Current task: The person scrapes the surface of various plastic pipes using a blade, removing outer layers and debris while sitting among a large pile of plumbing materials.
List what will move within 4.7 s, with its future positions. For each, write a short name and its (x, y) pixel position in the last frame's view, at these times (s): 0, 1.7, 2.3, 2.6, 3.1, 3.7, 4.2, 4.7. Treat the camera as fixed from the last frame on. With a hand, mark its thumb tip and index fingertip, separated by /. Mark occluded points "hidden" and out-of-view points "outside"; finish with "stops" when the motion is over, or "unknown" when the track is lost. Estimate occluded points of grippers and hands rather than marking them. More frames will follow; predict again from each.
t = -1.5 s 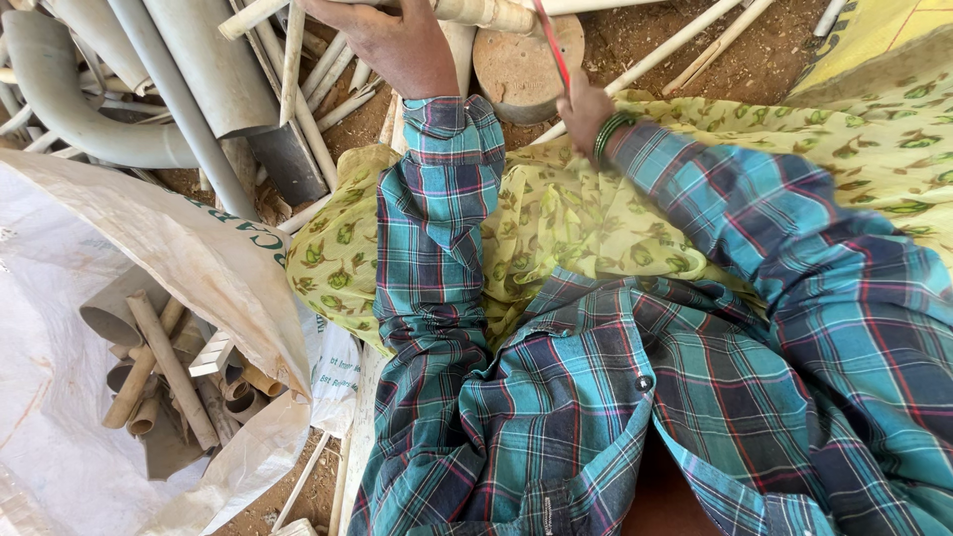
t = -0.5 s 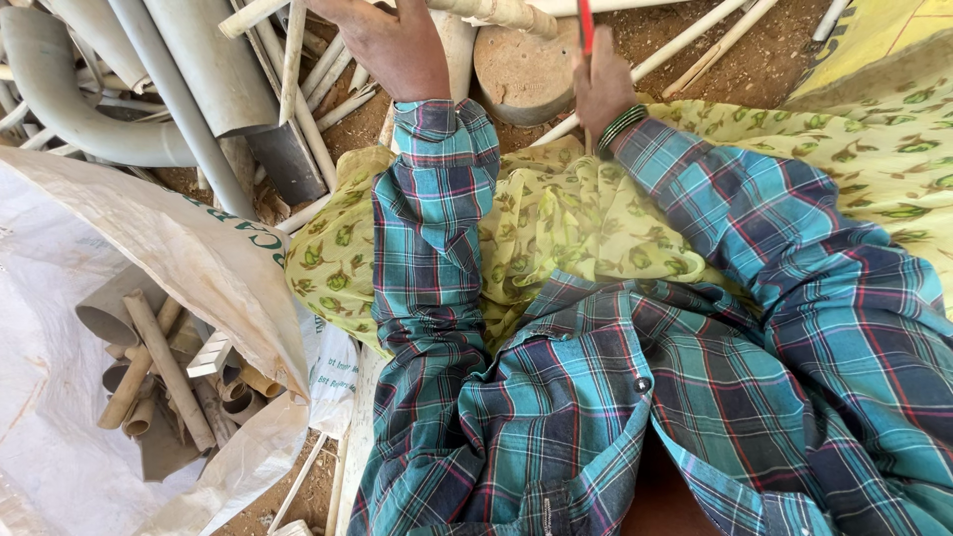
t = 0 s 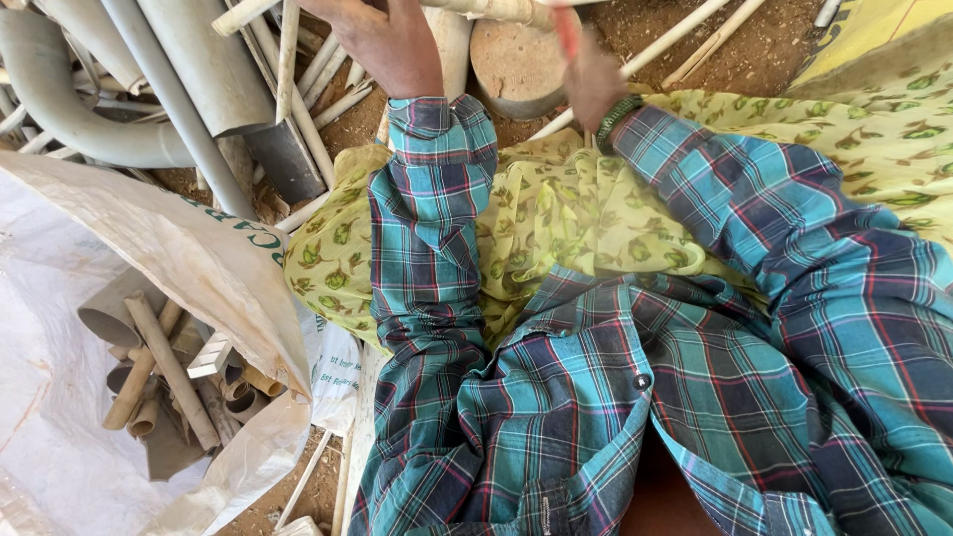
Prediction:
jointed grey and cream plastic pipe: (462, 3) hidden (287, 5) (298, 3) outside outside outside outside
red scraping blade with handle: (567, 30) (642, 71) (535, 15) (549, 2) (548, 21) (493, 7) outside (494, 18)
right hand: (575, 77)/(581, 73) (613, 32)/(621, 41) (558, 59)/(559, 23) (557, 59)/(559, 31) (557, 85)/(562, 84) (523, 67)/(528, 67) (537, 39)/(534, 24) (529, 74)/(534, 73)

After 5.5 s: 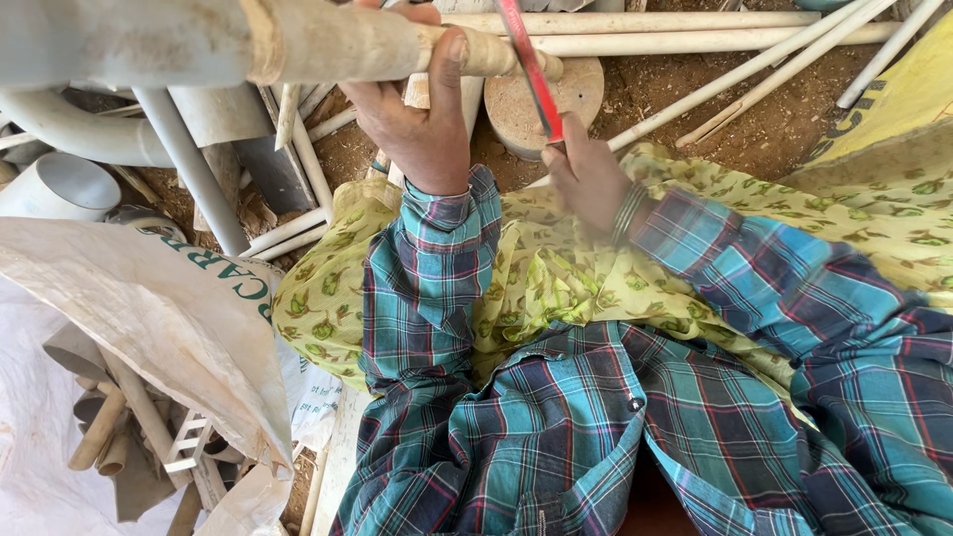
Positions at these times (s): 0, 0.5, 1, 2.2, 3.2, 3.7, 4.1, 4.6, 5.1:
jointed grey and cream plastic pipe: (380, 45) (366, 48) (404, 27) (394, 51) (403, 32) (414, 40) (421, 53) (397, 56) (432, 63)
red scraping blade with handle: (532, 71) (571, 66) (607, 55) (523, 92) (590, 58) (602, 63) (575, 76) (535, 65) (600, 9)
left hand: (452, 41)/(364, 14) (441, 38)/(376, 7) (459, 58)/(401, 11) (449, 53)/(429, 40) (462, 46)/(425, 22) (474, 58)/(449, 33) (492, 74)/(476, 47) (468, 95)/(453, 109) (488, 70)/(468, 62)
right hand: (556, 140)/(557, 130) (566, 121)/(564, 112) (591, 108)/(587, 103) (552, 146)/(553, 140) (583, 115)/(569, 106) (574, 125)/(568, 119) (558, 136)/(556, 132) (555, 163)/(562, 123) (589, 140)/(586, 120)

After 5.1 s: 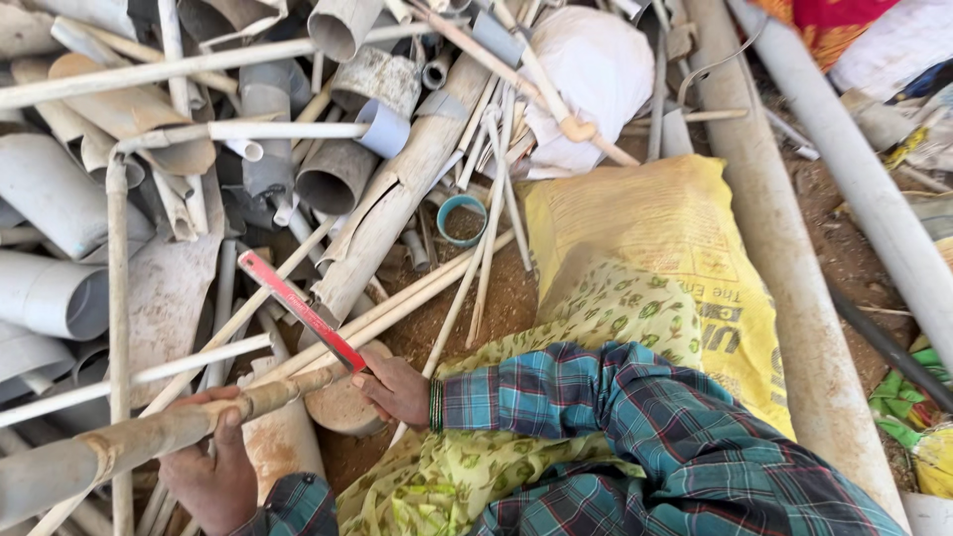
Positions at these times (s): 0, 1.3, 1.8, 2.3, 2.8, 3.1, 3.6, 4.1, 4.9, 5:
jointed grey and cream plastic pipe: (186, 423) (174, 442) (155, 437) (160, 448) (170, 402) (157, 404) (176, 389) (173, 394) (198, 381) (191, 386)
red scraping blade with handle: (308, 314) (306, 376) (302, 363) (304, 331) (291, 353) (314, 315) (277, 343) (287, 332) (258, 363) (274, 346)
left hand: (232, 402)/(218, 404) (226, 398)/(208, 406) (199, 411)/(157, 414) (222, 421)/(178, 433) (219, 387)/(154, 398) (200, 389)/(123, 405) (212, 391)/(163, 389) (210, 394)/(171, 384) (241, 390)/(191, 374) (234, 388)/(167, 382)
right hand: (353, 383)/(347, 371) (352, 414)/(349, 408) (349, 404)/(348, 400) (348, 391)/(338, 368) (333, 400)/(332, 395) (326, 378)/(324, 371) (320, 388)/(299, 361) (315, 395)/(297, 374) (327, 399)/(304, 377) (327, 393)/(304, 365)

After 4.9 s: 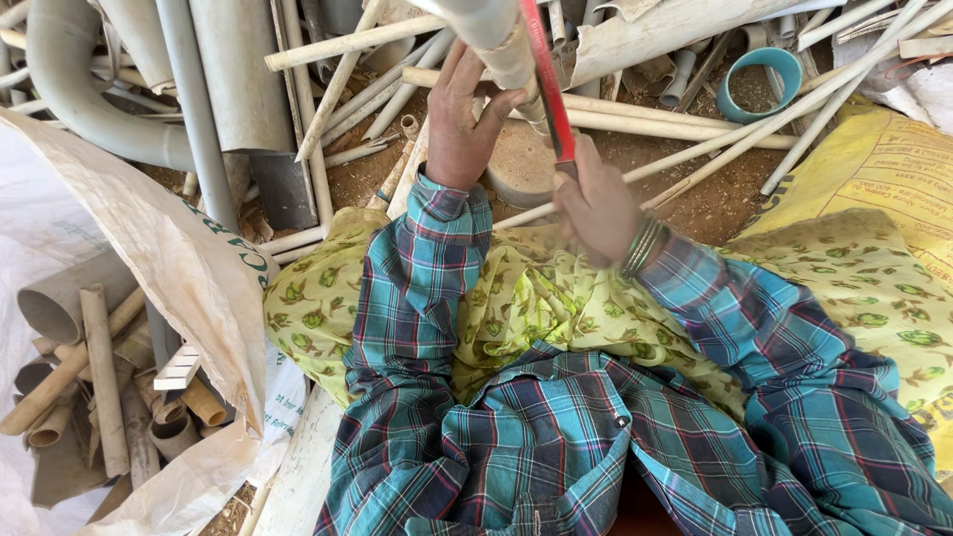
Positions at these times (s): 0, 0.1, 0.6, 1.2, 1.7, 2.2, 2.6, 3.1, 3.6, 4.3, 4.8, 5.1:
jointed grey and cream plastic pipe: (503, 52) (498, 51) (482, 50) (488, 54) (484, 62) (452, 42) (438, 53) (410, 63) (361, 102) (404, 101) (391, 94) (394, 93)
red scraping blade with handle: (548, 82) (574, 77) (612, 74) (579, 78) (589, 77) (543, 97) (539, 105) (558, 125) (539, 116) (544, 128) (524, 125) (525, 116)
left hand: (527, 94)/(501, 39) (524, 87)/(486, 28) (520, 81)/(465, 33) (524, 87)/(493, 45) (534, 91)/(469, 47) (504, 61)/(429, 14) (482, 62)/(423, 31) (451, 64)/(397, 40) (404, 72)/(388, 71) (454, 100)/(441, 70) (438, 73)/(425, 55) (443, 63)/(428, 49)
right hand: (573, 170)/(568, 132) (578, 164)/(577, 119) (575, 157)/(577, 115) (575, 159)/(570, 133) (574, 154)/(569, 124) (562, 184)/(557, 166) (555, 187)/(558, 184) (567, 185)/(572, 180) (552, 185)/(559, 178) (558, 192)/(565, 188) stops

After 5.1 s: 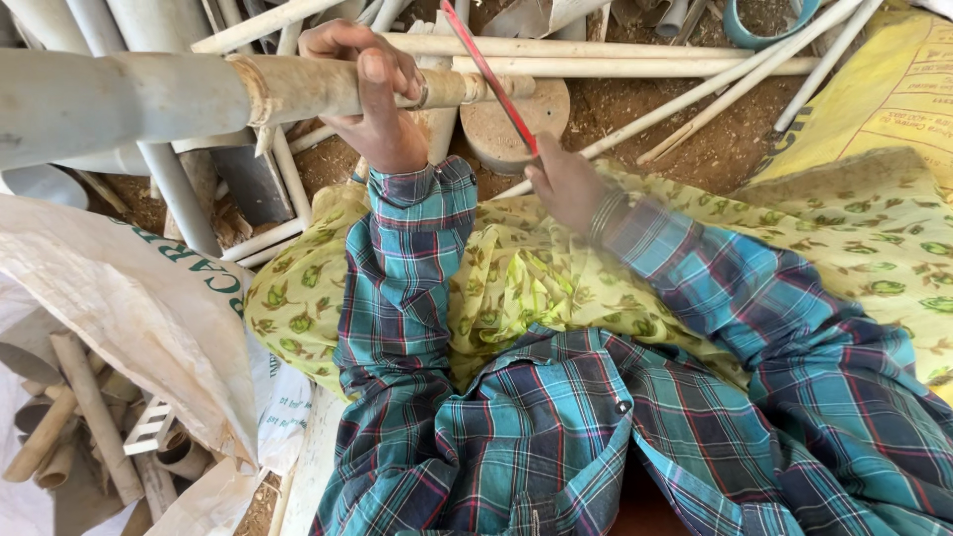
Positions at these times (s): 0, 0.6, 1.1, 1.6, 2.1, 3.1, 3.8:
jointed grey and cream plastic pipe: (328, 86) (330, 88) (368, 117) (329, 106) (310, 125) (314, 110) (304, 128)
red scraping blade with handle: (493, 82) (524, 94) (498, 90) (518, 105) (470, 122) (528, 127) (516, 122)
left hand: (374, 45)/(359, 29) (376, 57)/(360, 36) (422, 141)/(428, 86) (400, 97)/(385, 61) (338, 78)/(325, 72) (363, 82)/(321, 50) (329, 74)/(311, 80)
right hand: (536, 163)/(541, 161) (542, 169)/(551, 162) (537, 174)/(541, 167) (537, 179)/(540, 168) (516, 190)/(517, 179) (533, 189)/(539, 187) (531, 191)/(536, 194)

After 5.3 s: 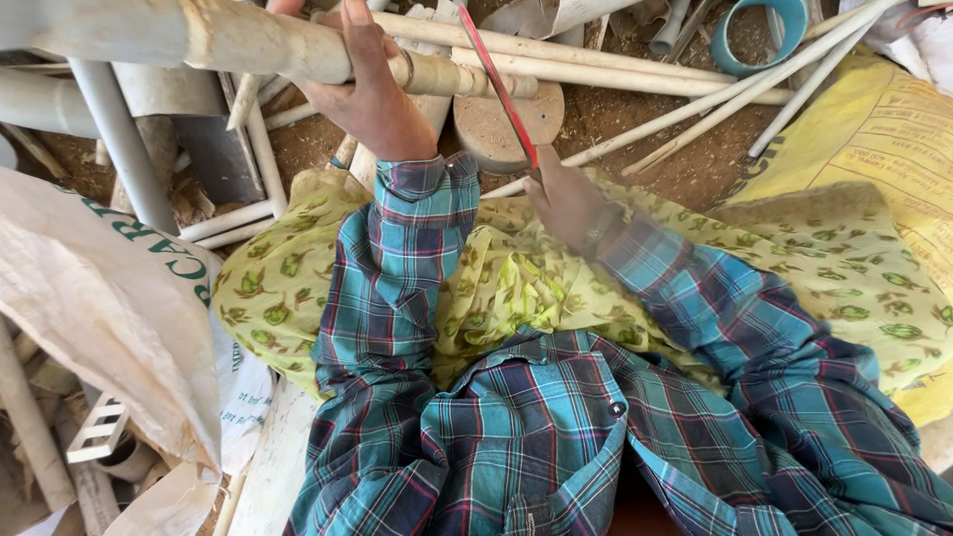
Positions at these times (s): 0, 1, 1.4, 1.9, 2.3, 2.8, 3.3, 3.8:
jointed grey and cream plastic pipe: (316, 52) (302, 44) (293, 30) (325, 17) (330, 20) (313, 26) (423, 37) (421, 39)
red scraping blade with handle: (500, 89) (498, 84) (500, 85) (510, 78) (498, 83) (515, 79) (514, 81) (539, 75)
left hand: (350, 9)/outside (338, 18)/(294, 8) (330, 29)/(248, 28) (357, 16)/outside (359, 22)/outside (350, 24)/(263, 34) (384, 15)/(267, 9) (383, 13)/(281, 5)
right hand: (524, 166)/(532, 147) (523, 161)/(529, 147) (527, 167)/(531, 163) (530, 166)/(537, 163) (525, 158)/(534, 147) (530, 160)/(536, 154) (535, 164)/(544, 158) (544, 137)/(548, 135)

